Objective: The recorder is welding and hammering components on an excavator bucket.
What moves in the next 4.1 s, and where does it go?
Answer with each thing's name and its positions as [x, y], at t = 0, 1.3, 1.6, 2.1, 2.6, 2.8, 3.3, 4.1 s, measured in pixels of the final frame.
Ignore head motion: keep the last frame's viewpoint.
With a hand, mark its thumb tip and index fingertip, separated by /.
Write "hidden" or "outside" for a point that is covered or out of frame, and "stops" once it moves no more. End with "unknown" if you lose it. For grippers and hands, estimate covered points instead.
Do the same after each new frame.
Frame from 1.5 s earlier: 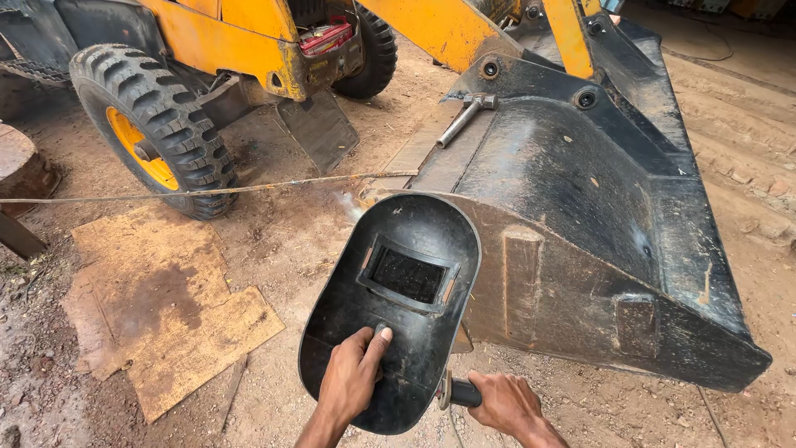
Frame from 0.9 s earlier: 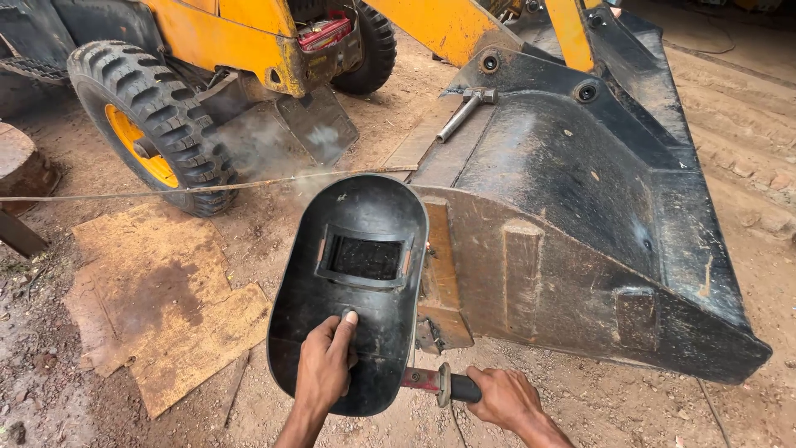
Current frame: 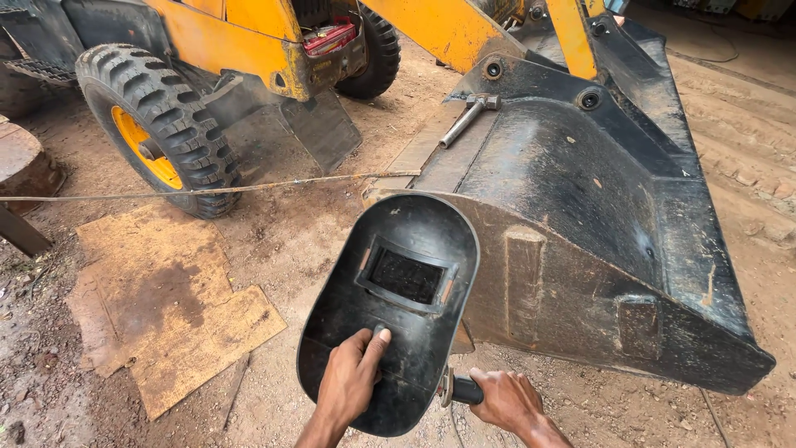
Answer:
black handheld welding shield: [389, 312] [350, 294] [381, 306] [389, 309] [335, 291] [336, 292] [385, 314] [336, 298]
left hand: [385, 329]/[384, 361] [351, 313]/[350, 349] [378, 324]/[378, 353] [384, 327]/[383, 359] [339, 310]/[342, 344] [339, 312]/[341, 346] [381, 328]/[379, 359] [340, 316]/[344, 348]

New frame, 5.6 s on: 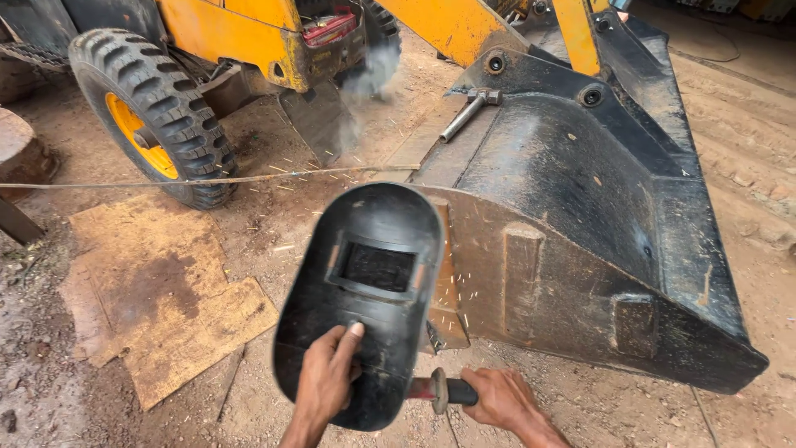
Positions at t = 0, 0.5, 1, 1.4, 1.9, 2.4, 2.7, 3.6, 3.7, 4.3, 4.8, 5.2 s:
black handheld welding shield: [359, 305] [239, 402] [249, 427] [264, 388] [283, 318] [294, 281] [297, 277] [378, 295] [375, 294] [304, 277] [339, 286] [375, 296]
red and black electrode holder with welding rod: [443, 391] [421, 440] outside [418, 413] [417, 389] [414, 377] [415, 375] [443, 378] [441, 377] [416, 375] [418, 372] [441, 376]
left hand: [357, 324]/[363, 348] [247, 421]/[258, 443] [253, 445]/outside [273, 396]/[284, 422] [286, 331]/[290, 362] [298, 295]/[300, 327] [299, 290]/[303, 324] [367, 309]/[360, 339] [366, 309]/[360, 339] [308, 291]/[312, 322] [333, 298]/[337, 326] [367, 310]/[358, 341]
right hand: [473, 399]/[472, 387] outside/[448, 430] outside/[467, 447] [434, 429]/[436, 406] [439, 405]/[441, 382] [435, 392]/[440, 377] [436, 391]/[440, 374] [429, 384]/[447, 383] [433, 384]/[449, 383] [438, 392]/[444, 379] [437, 387]/[440, 370] [434, 385]/[450, 380]

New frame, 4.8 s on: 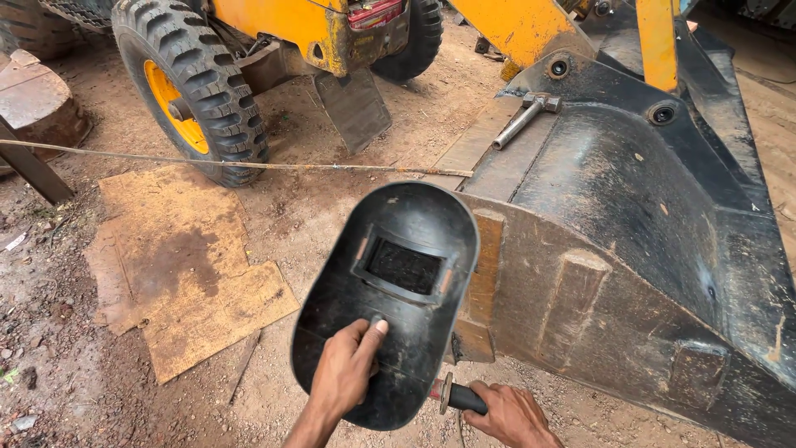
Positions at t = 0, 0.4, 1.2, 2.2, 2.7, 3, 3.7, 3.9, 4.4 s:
black handheld welding shield: [386, 305] [425, 321] [349, 285] [428, 324] [422, 330] [399, 351] [405, 354] [400, 355] [365, 381]
red and black electrode holder with welding rod: [450, 395] [474, 402] [447, 393] [478, 401] [480, 441] [507, 439] [514, 439] stops
left hand: [378, 319]/[380, 348] [416, 336]/[402, 368] [352, 303]/[353, 338] [420, 342]/[407, 377] [426, 345]/[427, 377] [408, 365]/[418, 399] [415, 371]/[424, 405] [410, 373]/[422, 407] [380, 403]/[394, 434]
right hand: [470, 415]/[473, 394] [467, 412]/[483, 407] [470, 416]/[474, 393] [467, 411]/[474, 397] [516, 443]/[506, 426] [542, 440]/[530, 427] [552, 436]/[536, 425] [551, 437]/[537, 421] [547, 441]/[532, 425]

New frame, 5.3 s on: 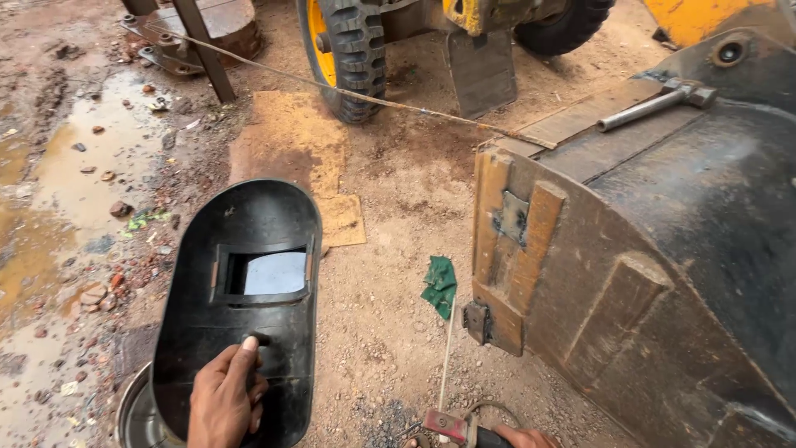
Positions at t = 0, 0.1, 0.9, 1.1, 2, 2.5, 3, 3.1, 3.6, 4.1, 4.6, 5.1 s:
black handheld welding shield: [241, 316] [241, 315] [267, 238] [288, 241] [349, 238] [402, 269] [385, 255] [374, 243] [349, 226] [385, 256] [408, 277] [401, 272]
red and black electrode holder with welding rod: [470, 432] [469, 431] [430, 366] [439, 360] [448, 346] [477, 367] [461, 356] [450, 355] [443, 345] [464, 358] [479, 369] [476, 363]
left hand: [254, 331]/[264, 368] [252, 334]/[262, 369] [263, 262]/[257, 293] [283, 263]/[276, 296] [338, 254]/[331, 288] [385, 282]/[368, 312] [374, 270]/[361, 302] [362, 261]/[357, 293] [342, 245]/[337, 280] [370, 268]/[356, 301] [391, 290]/[370, 320] [387, 285]/[368, 315]
right hand: [506, 447]/[498, 424] [489, 447]/[490, 429] [441, 401]/[460, 377] [446, 393]/[467, 378] [455, 371]/[476, 359] [451, 370]/[478, 373] [450, 368]/[470, 358] [449, 373]/[465, 358] [454, 373]/[470, 361] [457, 373]/[475, 360] [456, 367]/[484, 382] [453, 363]/[479, 371]

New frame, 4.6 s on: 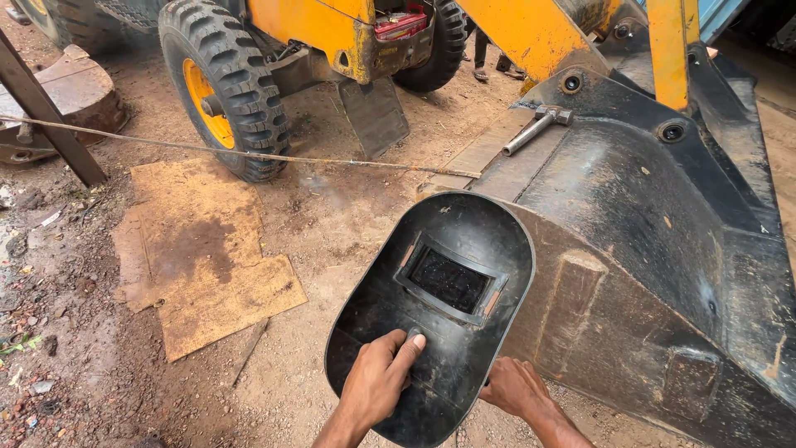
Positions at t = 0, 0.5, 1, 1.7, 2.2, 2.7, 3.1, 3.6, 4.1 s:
black handheld welding shield: [430, 319] [421, 315] [356, 288] [386, 301] [423, 319] [385, 299] [355, 290] [387, 305] [419, 319]
red and black electrode holder with welding rod: [486, 380] [482, 375] [450, 371] [457, 370] [482, 377] [456, 372] [452, 364] [459, 365] [483, 372]
left hand: [421, 335]/[408, 370] [414, 332]/[403, 365] [360, 307]/[361, 341] [380, 317]/[380, 353] [415, 335]/[402, 370] [382, 319]/[382, 353] [356, 312]/[358, 346] [379, 322]/[377, 357] [411, 337]/[395, 373]
right hand: [468, 386]/[493, 389] [464, 383]/[485, 381] [470, 392]/[477, 369] [471, 388]/[477, 372] [464, 386]/[497, 390] [468, 390]/[473, 369] [472, 387]/[481, 369] [469, 386]/[479, 369] [466, 381]/[492, 383]

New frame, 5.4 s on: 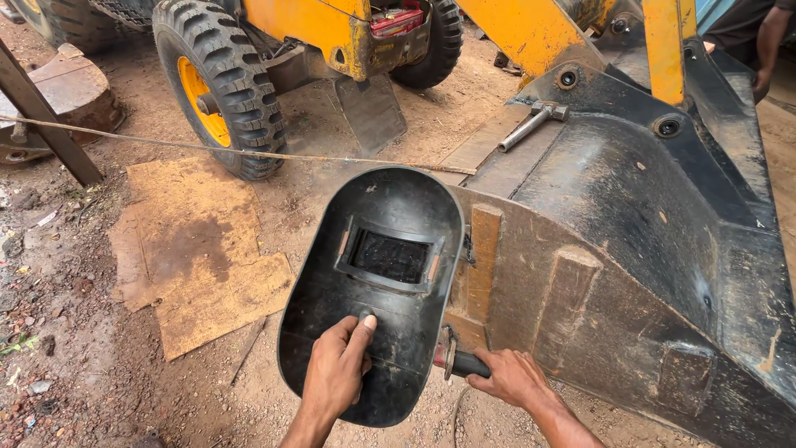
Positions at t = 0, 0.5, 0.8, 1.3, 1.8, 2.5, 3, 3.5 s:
black handheld welding shield: [372, 296] [420, 317] [413, 315] [352, 288] [368, 293] [406, 313] [381, 304] [348, 294]
red and black electrode holder with welding rod: [454, 360] [485, 372] [482, 368] [450, 360] [453, 358] [476, 364] [456, 361] [455, 360]
left hand: [368, 314]/[369, 348] [410, 336]/[396, 373] [405, 333]/[390, 371] [354, 310]/[357, 343] [363, 312]/[364, 345] [396, 332]/[383, 368] [379, 323]/[376, 356] [347, 314]/[350, 350]
right hand: [471, 381]/[479, 364] [484, 373]/[500, 380] [466, 375]/[487, 378] [472, 381]/[476, 357] [470, 378]/[479, 363] [467, 377]/[476, 366] [470, 379]/[473, 361] [477, 382]/[482, 364]

